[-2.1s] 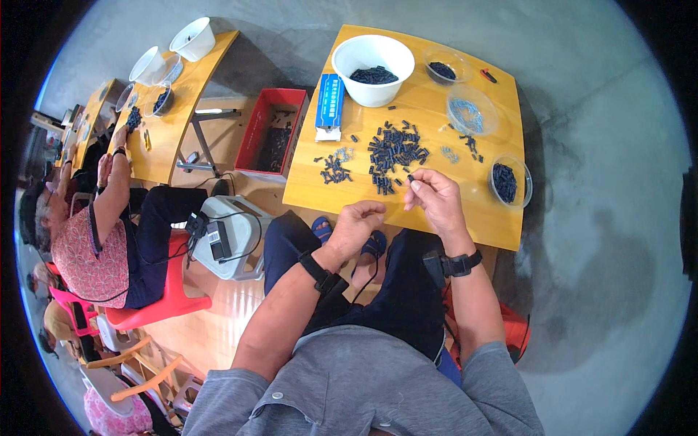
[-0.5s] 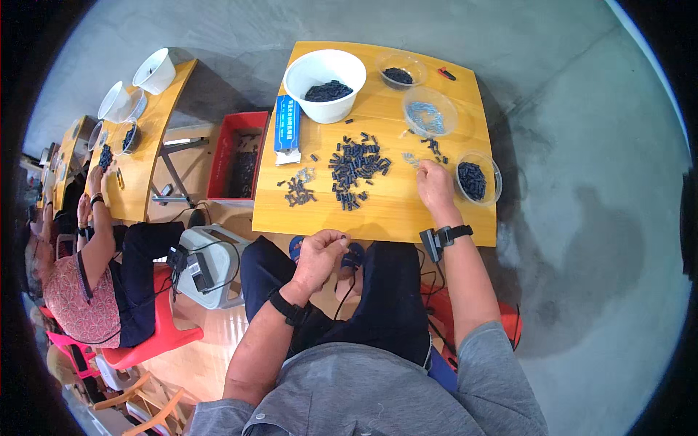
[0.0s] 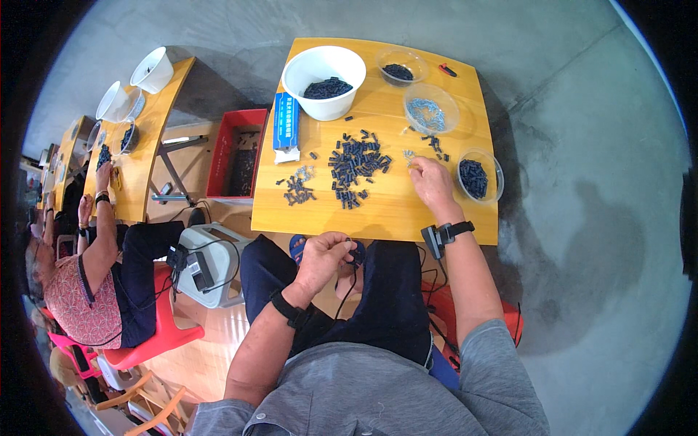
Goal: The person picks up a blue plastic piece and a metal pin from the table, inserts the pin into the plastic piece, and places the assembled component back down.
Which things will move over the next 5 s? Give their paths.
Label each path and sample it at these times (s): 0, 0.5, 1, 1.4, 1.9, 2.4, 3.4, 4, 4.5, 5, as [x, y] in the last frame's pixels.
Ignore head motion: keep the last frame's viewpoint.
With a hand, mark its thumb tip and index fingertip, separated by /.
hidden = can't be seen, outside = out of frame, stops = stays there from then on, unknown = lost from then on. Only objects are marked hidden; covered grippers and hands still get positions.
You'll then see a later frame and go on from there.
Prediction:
dark blue plastic piece: [349, 240] [349, 241] [349, 241] [348, 236] [352, 230] [361, 250] [359, 268] [365, 258] [282, 190] [249, 214]
small metal pin: hidden hidden hidden [409, 161] [388, 191] [372, 249] [362, 278] [366, 273] hidden hidden
left hand: [349, 243]/[353, 244] [348, 246]/[351, 247] [348, 248]/[352, 247] [348, 239]/[352, 240] [351, 235]/[356, 231] [360, 259]/[366, 251] [358, 277]/[363, 270] [361, 267]/[369, 262] [281, 198]/[285, 194] [247, 220]/[251, 215]
right hand: [413, 171]/[414, 163] [407, 172]/[402, 162] [402, 171]/[404, 169] [406, 165]/[404, 166] [398, 190]/[391, 187] [384, 246]/[374, 244] [373, 280]/[364, 278] [377, 273]/[371, 271] [418, 198]/[413, 195] [422, 200]/[423, 197]

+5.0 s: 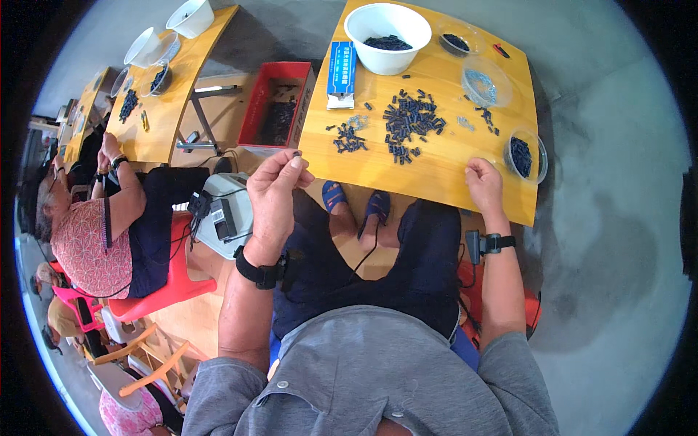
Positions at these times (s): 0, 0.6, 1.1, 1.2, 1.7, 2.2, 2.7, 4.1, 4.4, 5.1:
dark blue plastic piece: [298, 154] [304, 163] [345, 210] [346, 212] [347, 204] [394, 205] [405, 223] [429, 220] [428, 218] [413, 231]
small metal pin: hidden hidden hidden hidden hidden [434, 178] [416, 219] [434, 223] [433, 221] [415, 231]
left hand: [295, 160]/[300, 155] [301, 171]/[304, 162] [343, 217]/[346, 210] [343, 218]/[347, 213] [343, 209]/[348, 208] [391, 213]/[397, 207] [402, 231]/[407, 224] [426, 229]/[433, 223] [426, 225]/[432, 222] [412, 236]/[415, 239]
right hand: [468, 170]/[468, 167] [474, 167]/[472, 164] [464, 149]/[465, 147] [460, 143]/[459, 140] [456, 135]/[456, 136] [445, 177]/[435, 175] [429, 218]/[420, 217] [444, 227]/[446, 225] [443, 227]/[445, 222] [431, 201]/[427, 204]

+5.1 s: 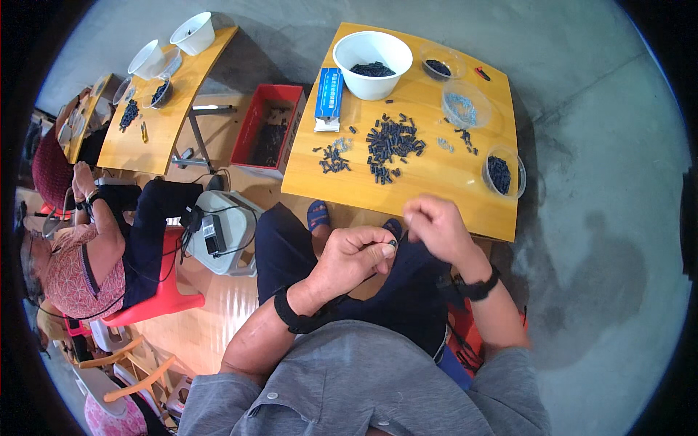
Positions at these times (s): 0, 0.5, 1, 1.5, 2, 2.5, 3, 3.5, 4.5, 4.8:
dark blue plastic piece: [393, 243] [385, 244] [384, 228] [391, 222] [392, 239] [392, 242] [392, 235] [394, 233] [405, 235] [401, 237]
small dark plastic insert: hidden hidden [409, 170] [417, 176] [401, 234] [397, 238] [396, 232] [397, 233] hidden hidden
left hand: [392, 247]/[395, 251] [383, 248]/[386, 250] [381, 233]/[385, 231] [387, 230]/[392, 222] [389, 248]/[397, 243] [391, 248]/[400, 245] [390, 241]/[398, 238] [391, 239]/[401, 235] [401, 246]/[407, 241] [397, 246]/[407, 239]
right hand: [411, 217]/[407, 219] [409, 172]/[402, 164] [412, 175]/[411, 172] [420, 177]/[418, 175] [412, 234]/[405, 231] [409, 238]/[401, 235] [406, 231]/[400, 228] [404, 235]/[403, 229] [428, 203]/[401, 247] [415, 212]/[400, 258]

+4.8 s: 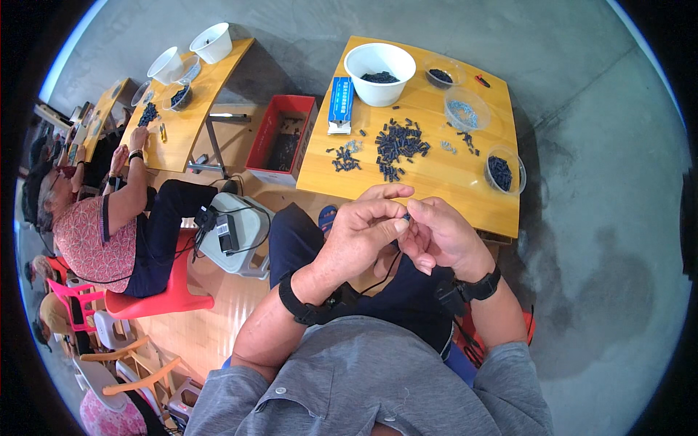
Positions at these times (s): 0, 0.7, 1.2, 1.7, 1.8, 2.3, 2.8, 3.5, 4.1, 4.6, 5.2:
dark blue plastic piece: [407, 217] [401, 207] [405, 201] [411, 222] [407, 229] hidden hidden hidden hidden hidden hidden
dark blue plastic piece: hidden hidden hidden hidden hidden hidden hidden [400, 172] [405, 174] [401, 191] [397, 208]
left hand: [403, 225]/[412, 218] [400, 215]/[407, 211] [402, 211]/[409, 209] [407, 227]/[417, 226] [405, 235]/[416, 231] [394, 240]/[405, 234] [381, 229]/[384, 218] [376, 217]/[377, 214] [391, 184]/[389, 177] [397, 192]/[399, 186] [394, 210]/[394, 214]
right hand: [418, 192]/[406, 237] [408, 198]/[405, 205] [425, 183]/[412, 211] [419, 198]/[413, 247] [409, 208]/[405, 253] [391, 218]/[392, 245] [504, 168]/[513, 182] [406, 174]/[407, 171] [408, 179]/[405, 178] [404, 194]/[402, 189] [404, 208]/[401, 205]

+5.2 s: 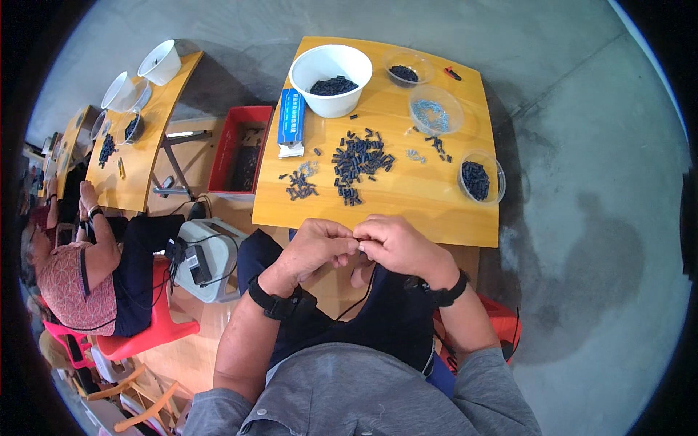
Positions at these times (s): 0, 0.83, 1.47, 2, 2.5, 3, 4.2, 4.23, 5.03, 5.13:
dark blue plastic piece: [358, 242] [354, 256] [355, 236] [356, 248] [352, 264] [352, 270] stops
small metal pin: hidden hidden [410, 173] [390, 202] [362, 254] [355, 270] [354, 275] stops
left hand: [356, 244]/[356, 246] [352, 258]/[356, 259] [353, 237]/[358, 240] [351, 253]/[359, 250] [348, 273]/[355, 264] [349, 278]/[356, 270] stops
right hand: [365, 243]/[362, 239] [413, 164]/[414, 164] [410, 175]/[408, 172] [399, 207]/[392, 199] [371, 256]/[363, 253] [364, 268]/[356, 265] [361, 275]/[357, 271] stops

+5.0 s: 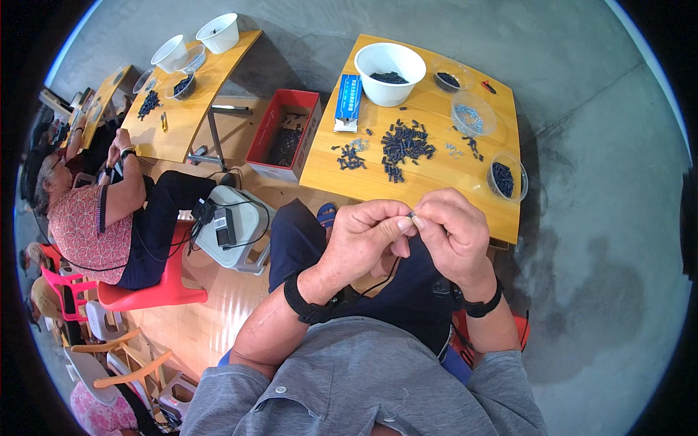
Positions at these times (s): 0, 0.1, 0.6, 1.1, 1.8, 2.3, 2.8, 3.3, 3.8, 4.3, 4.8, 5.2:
dark blue plastic piece: [410, 216] [410, 215] [408, 218] [413, 219] [402, 227] [393, 220] [393, 211] [407, 210] [407, 216] [408, 214] [406, 211] [406, 209]
small metal pin: [413, 216] [414, 215] [415, 216] [416, 218] [406, 228] hidden hidden hidden hidden hidden hidden hidden
small dark plastic insert: hidden hidden hidden hidden hidden hidden [422, 163] [441, 176] [417, 207] [413, 206] [411, 204] [409, 203]
left hand: [406, 222]/[414, 217] [406, 219]/[415, 218] [403, 221]/[412, 220] [409, 222]/[416, 221] [400, 230]/[405, 230] [389, 224]/[394, 223] [388, 216]/[393, 214] [402, 215]/[407, 208] [402, 219]/[411, 220] [405, 217]/[414, 220] [404, 215]/[411, 212] [404, 214]/[410, 211]
right hand: [419, 218]/[420, 212] [418, 219]/[420, 213] [416, 219]/[414, 214] [423, 221]/[424, 217] [414, 228]/[408, 226] [417, 165]/[419, 164] [424, 165]/[426, 163] [448, 176]/[442, 172] [424, 209]/[421, 201] [420, 209]/[418, 205] [416, 205]/[417, 201] [413, 204]/[417, 198]

